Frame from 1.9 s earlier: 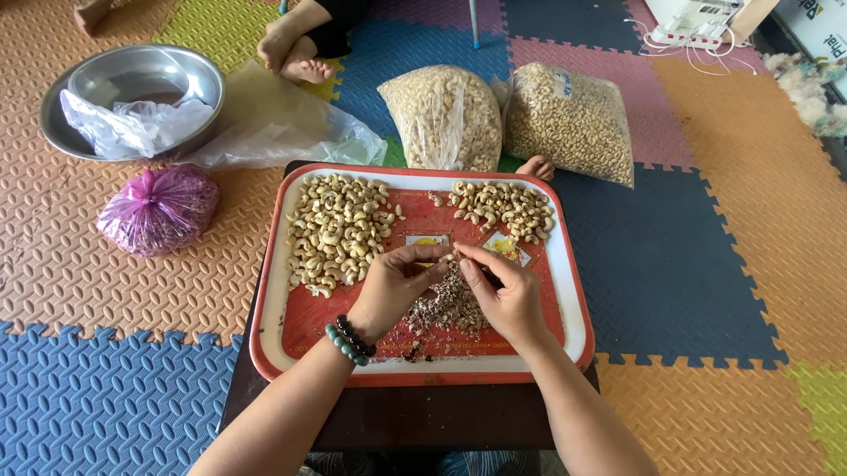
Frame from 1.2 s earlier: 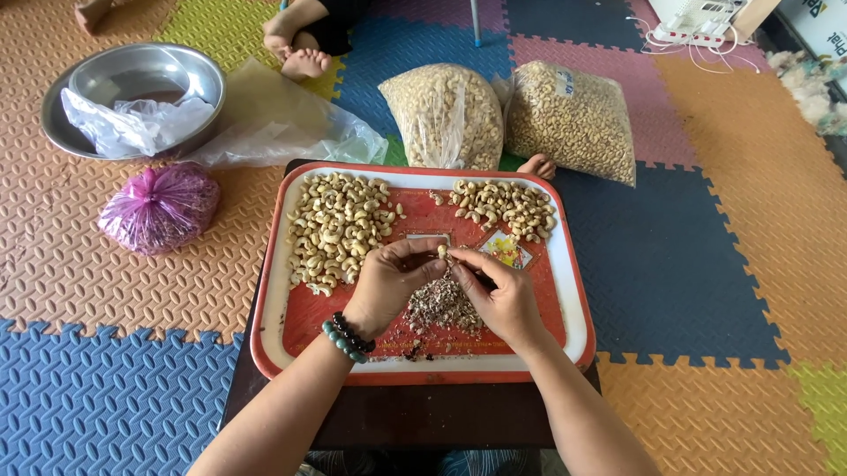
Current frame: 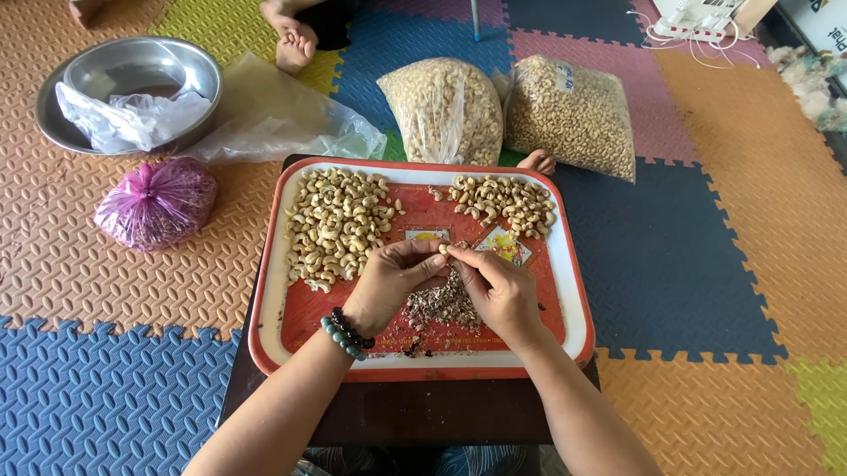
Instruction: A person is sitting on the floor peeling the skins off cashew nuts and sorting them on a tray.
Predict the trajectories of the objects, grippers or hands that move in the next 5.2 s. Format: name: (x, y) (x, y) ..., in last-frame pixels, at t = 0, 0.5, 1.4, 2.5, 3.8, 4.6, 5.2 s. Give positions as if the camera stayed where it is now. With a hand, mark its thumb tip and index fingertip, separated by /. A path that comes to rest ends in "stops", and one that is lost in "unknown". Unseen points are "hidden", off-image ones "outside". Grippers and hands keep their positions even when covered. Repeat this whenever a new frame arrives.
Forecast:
left hand: (441, 258)/(442, 247) (441, 258)/(445, 248) (440, 256)/(440, 245) (439, 200)/(447, 200) (425, 263)/(425, 257) (427, 262)/(429, 260) (429, 261)/(433, 260)
right hand: (461, 263)/(452, 249) (458, 263)/(452, 249) (456, 258)/(450, 248) (509, 235)/(503, 220) (446, 268)/(440, 249) stops

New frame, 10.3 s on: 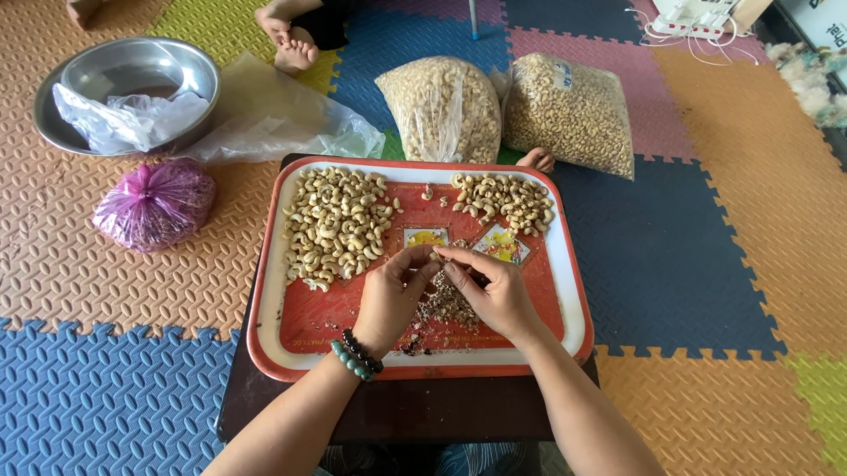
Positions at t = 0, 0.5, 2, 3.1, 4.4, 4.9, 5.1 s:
small cashew piece: (427, 192) (427, 192) (427, 192) (425, 214) (427, 253) stops
left hand: (434, 266)/(433, 255) (435, 267)/(431, 249) (440, 217)/(437, 211) (429, 218)/(428, 207) (418, 248)/(423, 252) stops
right hand: (447, 262)/(436, 246) (451, 265)/(442, 245) (484, 242)/(480, 225) (470, 244)/(465, 227) (447, 273)/(435, 265) stops

